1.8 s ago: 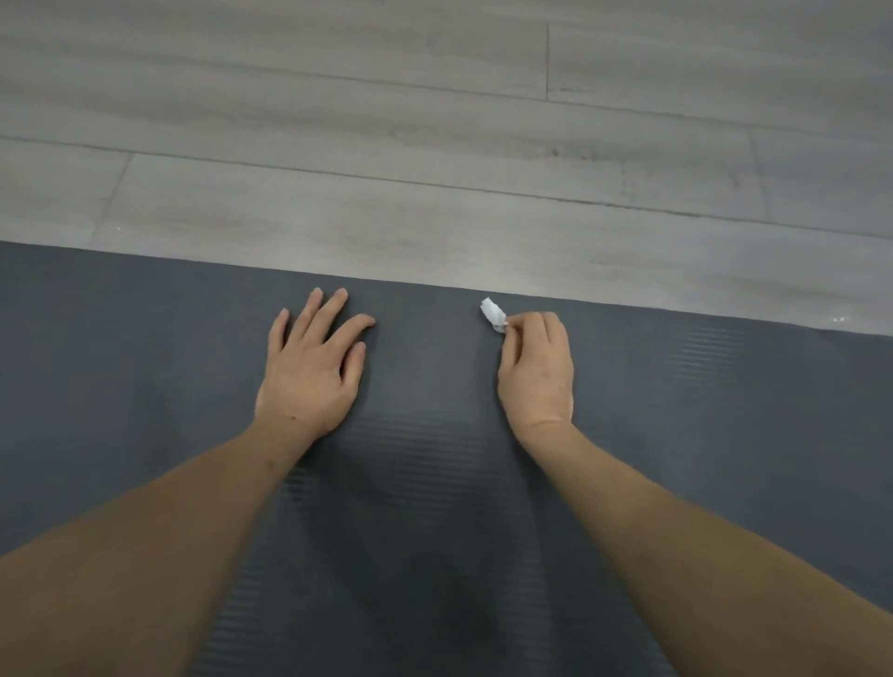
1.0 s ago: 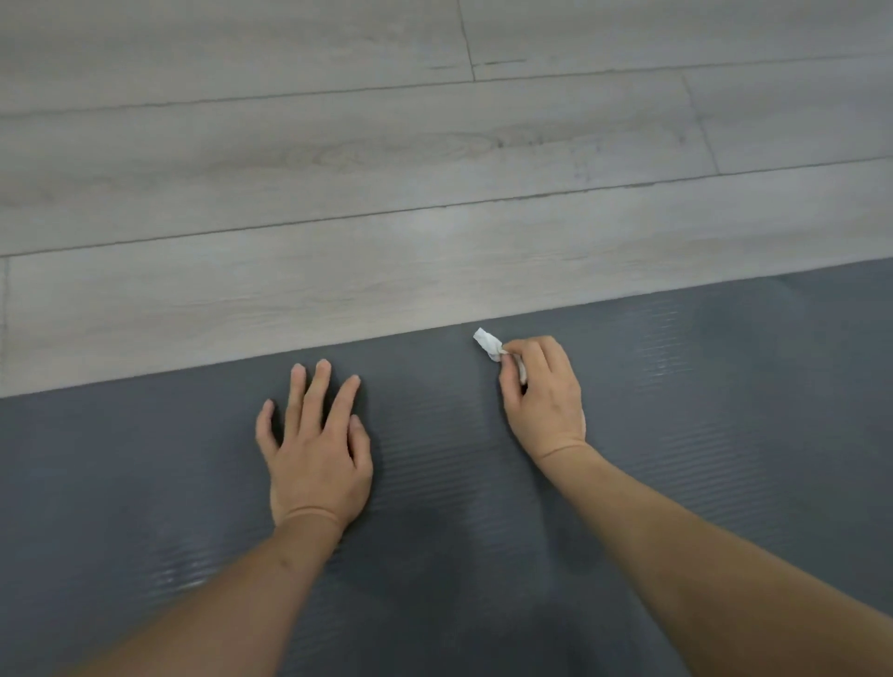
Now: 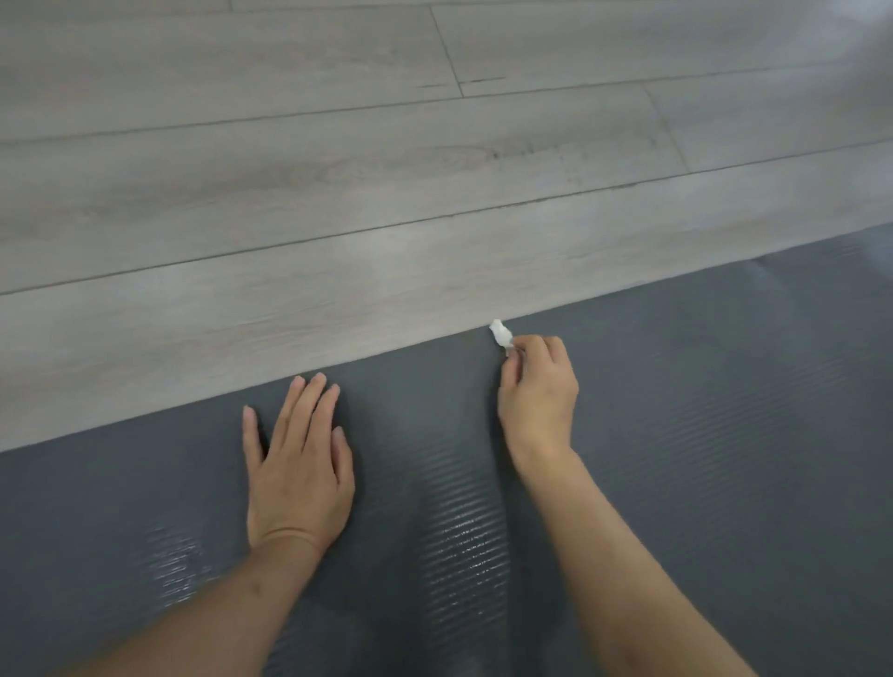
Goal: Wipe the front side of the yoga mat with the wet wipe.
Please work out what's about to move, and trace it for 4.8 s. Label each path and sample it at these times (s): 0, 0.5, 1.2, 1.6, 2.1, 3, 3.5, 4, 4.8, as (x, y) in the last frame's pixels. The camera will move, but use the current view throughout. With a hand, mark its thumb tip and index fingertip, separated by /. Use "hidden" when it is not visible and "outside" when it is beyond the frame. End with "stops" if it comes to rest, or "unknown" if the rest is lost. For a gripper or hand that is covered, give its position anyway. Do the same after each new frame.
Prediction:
white wet wipe: (502, 335) (578, 298) (366, 384) (419, 364) (426, 408) (515, 383) (439, 399) (399, 367) (565, 367)
left hand: (331, 431)/(324, 388) (330, 434)/(319, 383) (332, 438)/(325, 384) (339, 430)/(329, 382) (350, 433)/(341, 385) stops
right hand: (519, 356)/(513, 351) (581, 326)/(574, 321) (385, 414)/(375, 408) (439, 389)/(424, 377) (443, 430)/(431, 424) (519, 421)/(509, 404) (462, 431)/(448, 422) (414, 405)/(403, 396) (575, 399)/(560, 386)

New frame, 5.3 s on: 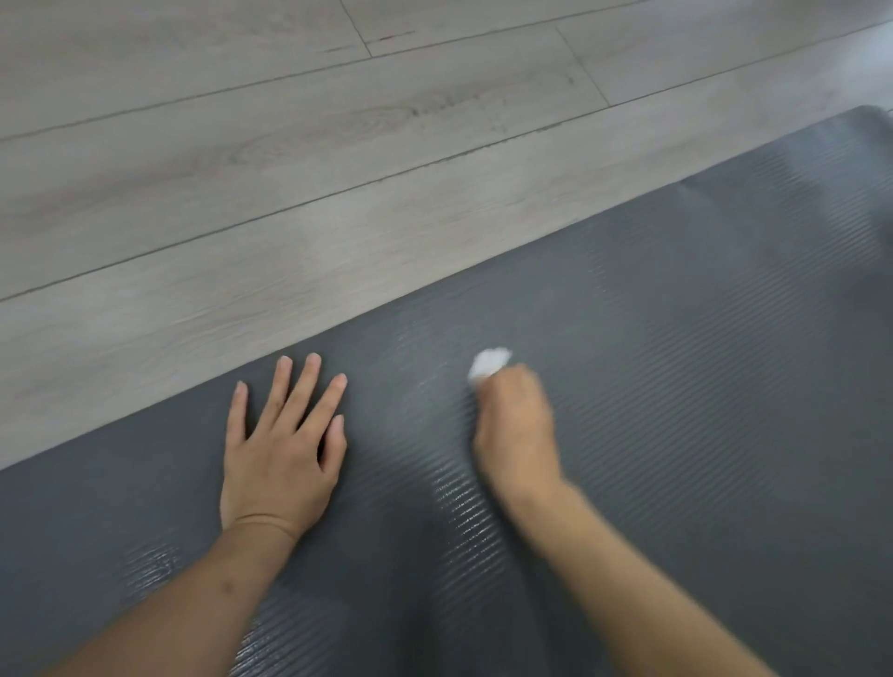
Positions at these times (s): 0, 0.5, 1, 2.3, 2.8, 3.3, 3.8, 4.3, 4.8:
white wet wipe: (488, 364) (482, 393) (479, 431) (644, 366) (629, 378) (514, 482) (520, 480) (501, 495) (543, 473)
left hand: (333, 418)/(333, 373) (346, 420)/(341, 372) (356, 423)/(345, 372) (365, 431)/(357, 383) (364, 431)/(360, 387) (357, 427)/(346, 401) (401, 616)/(390, 552) stops
right hand: (501, 400)/(488, 385) (490, 427)/(475, 412) (502, 468)/(482, 452) (654, 395)/(647, 386) (648, 402)/(642, 400) (533, 509)/(524, 500) (537, 503)/(534, 484) (533, 504)/(537, 513) (582, 484)/(583, 493)

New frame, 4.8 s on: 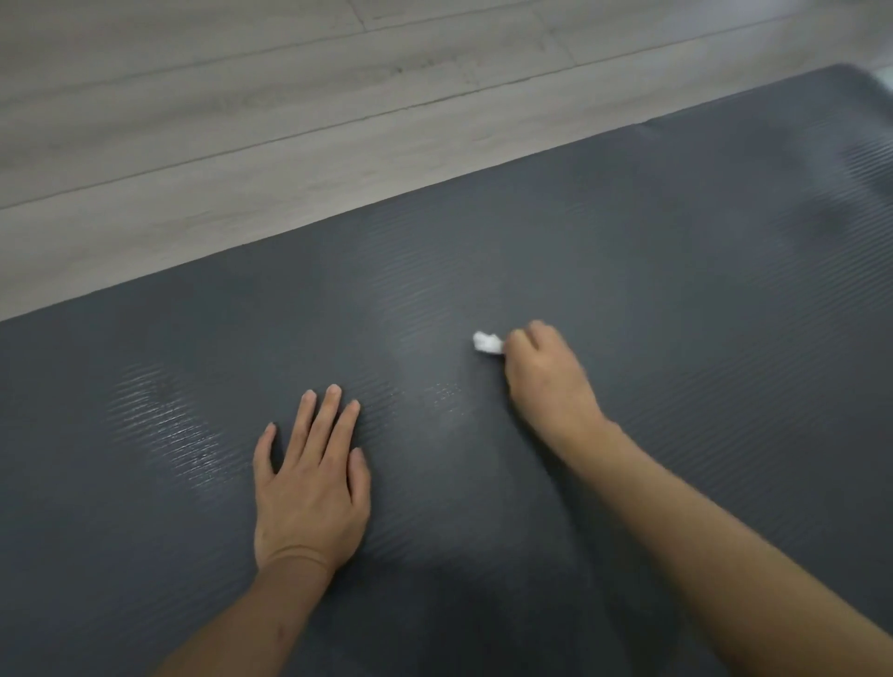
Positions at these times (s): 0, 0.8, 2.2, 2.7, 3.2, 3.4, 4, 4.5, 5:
white wet wipe: (488, 343) (416, 407) (406, 460) (432, 460) (450, 477) (627, 358) (535, 414) (468, 428) (404, 435)
right hand: (524, 354)/(524, 361) (444, 434)/(439, 434) (437, 484)/(433, 480) (467, 480)/(464, 478) (485, 487)/(485, 491) (656, 374)/(654, 386) (553, 448)/(551, 443) (493, 454)/(492, 453) (433, 467)/(429, 460)

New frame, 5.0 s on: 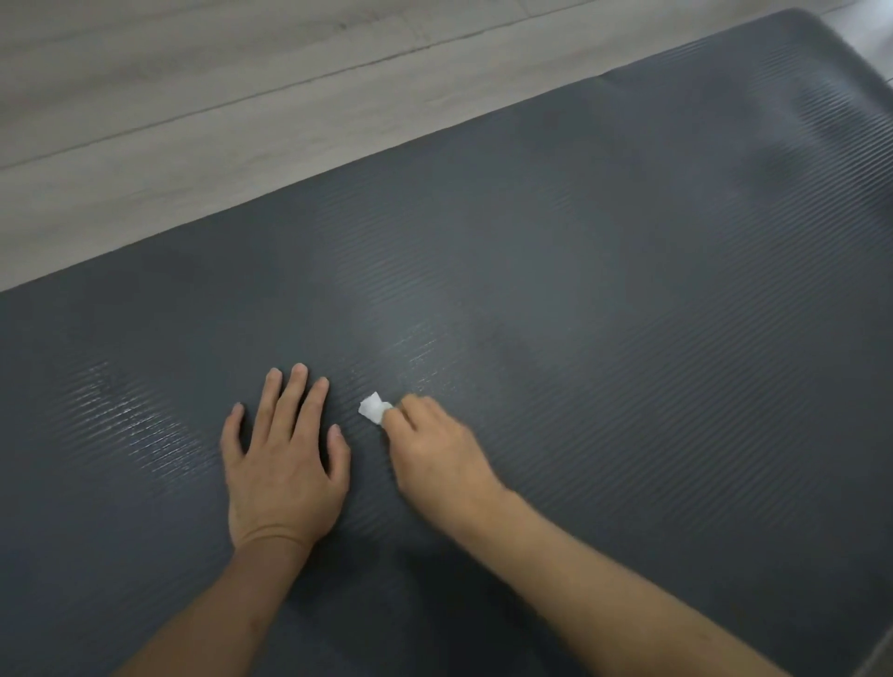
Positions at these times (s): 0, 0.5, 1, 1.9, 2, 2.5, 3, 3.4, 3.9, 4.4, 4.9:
white wet wipe: (374, 409) (367, 377) (374, 353) (403, 475) (431, 536) (489, 419) (453, 435) (585, 364) (598, 386) (599, 406) (588, 422)
left hand: (329, 428)/(310, 382) (327, 428)/(311, 383) (322, 426)/(310, 382) (325, 428)/(315, 389) (327, 430)/(325, 398) (443, 569)/(350, 448) (447, 577)/(349, 448) (445, 570)/(353, 447) (448, 565)/(358, 447) (416, 608)/(364, 457) (416, 603)/(362, 458)
right hand: (407, 437)/(401, 431) (400, 389)/(401, 391) (407, 356)/(407, 360) (436, 475)/(436, 485) (458, 539)/(463, 551) (510, 442)/(515, 458) (477, 470)/(475, 462) (597, 387)/(594, 381) (610, 417)/(607, 413) (612, 442)/(611, 442) (599, 456)/(600, 458)

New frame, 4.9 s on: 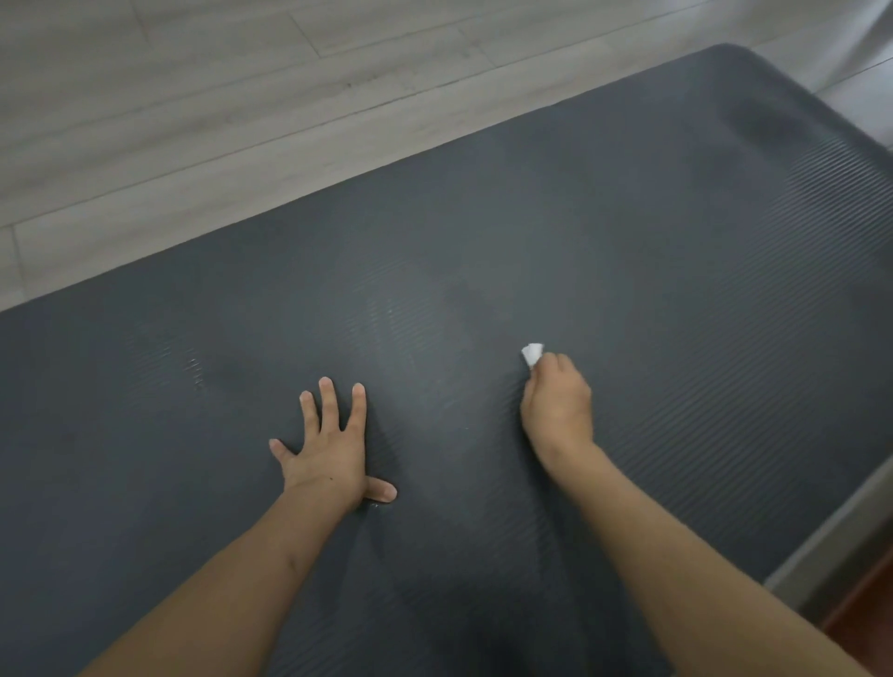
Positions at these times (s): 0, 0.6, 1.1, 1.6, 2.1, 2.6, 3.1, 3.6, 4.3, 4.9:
white wet wipe: (533, 355) (390, 395) (385, 398) (425, 448) (432, 465) (438, 467) (537, 393) (483, 445) (487, 442) (528, 440)
left hand: (395, 494)/(354, 382) (394, 494)/(352, 381) (395, 493)/(351, 380) (393, 485)/(357, 389) (426, 545)/(383, 429) (424, 546)/(382, 430) (424, 545)/(384, 430) (423, 547)/(384, 433) (427, 540)/(388, 434) (420, 581)/(404, 458)
right hand: (544, 382)/(544, 382) (417, 421)/(412, 413) (413, 423)/(409, 417) (455, 470)/(448, 468) (462, 490)/(456, 490) (469, 499)/(463, 487) (555, 427)/(550, 427) (501, 465)/(494, 470) (507, 457)/(503, 464) (549, 467)/(543, 469)

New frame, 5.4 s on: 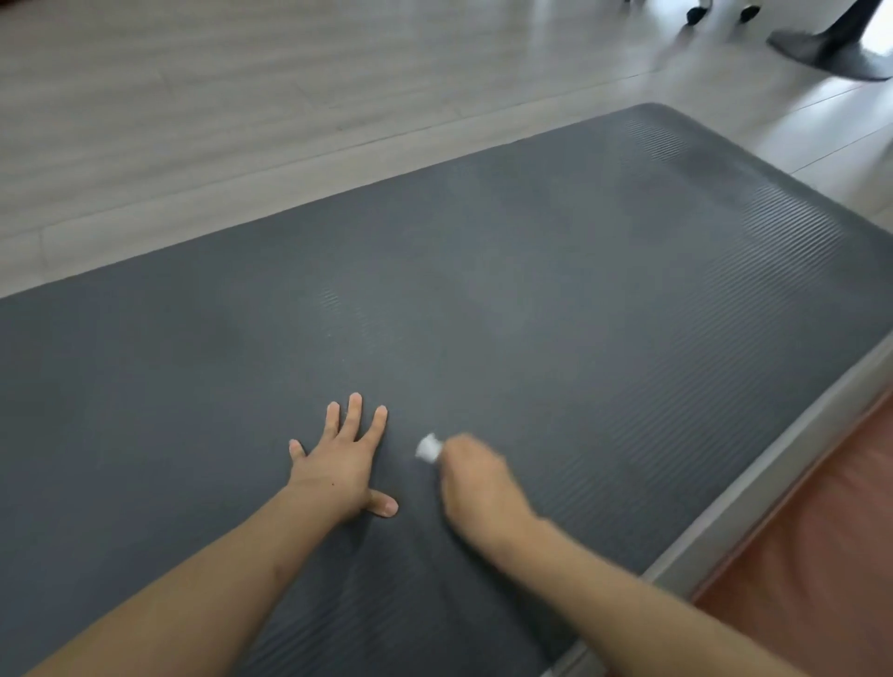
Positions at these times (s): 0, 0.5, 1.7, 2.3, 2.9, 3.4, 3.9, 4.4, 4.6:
white wet wipe: (430, 448) (425, 486) (594, 399) (476, 481) (441, 555) (447, 561) (476, 565) (493, 583) (652, 470)
left hand: (394, 506)/(380, 403) (393, 498)/(380, 407) (399, 549)/(392, 434) (400, 547)/(390, 434) (402, 547)/(390, 434) (402, 545)/(390, 434) (400, 543)/(390, 432) (400, 541)/(390, 432) (404, 535)/(390, 442)
right hand: (459, 463)/(453, 467) (456, 517)/(451, 511) (619, 418)/(614, 411) (494, 503)/(492, 495) (478, 581)/(474, 577) (485, 578)/(481, 576) (512, 584)/(504, 570) (529, 604)/(515, 585) (677, 491)/(673, 479)

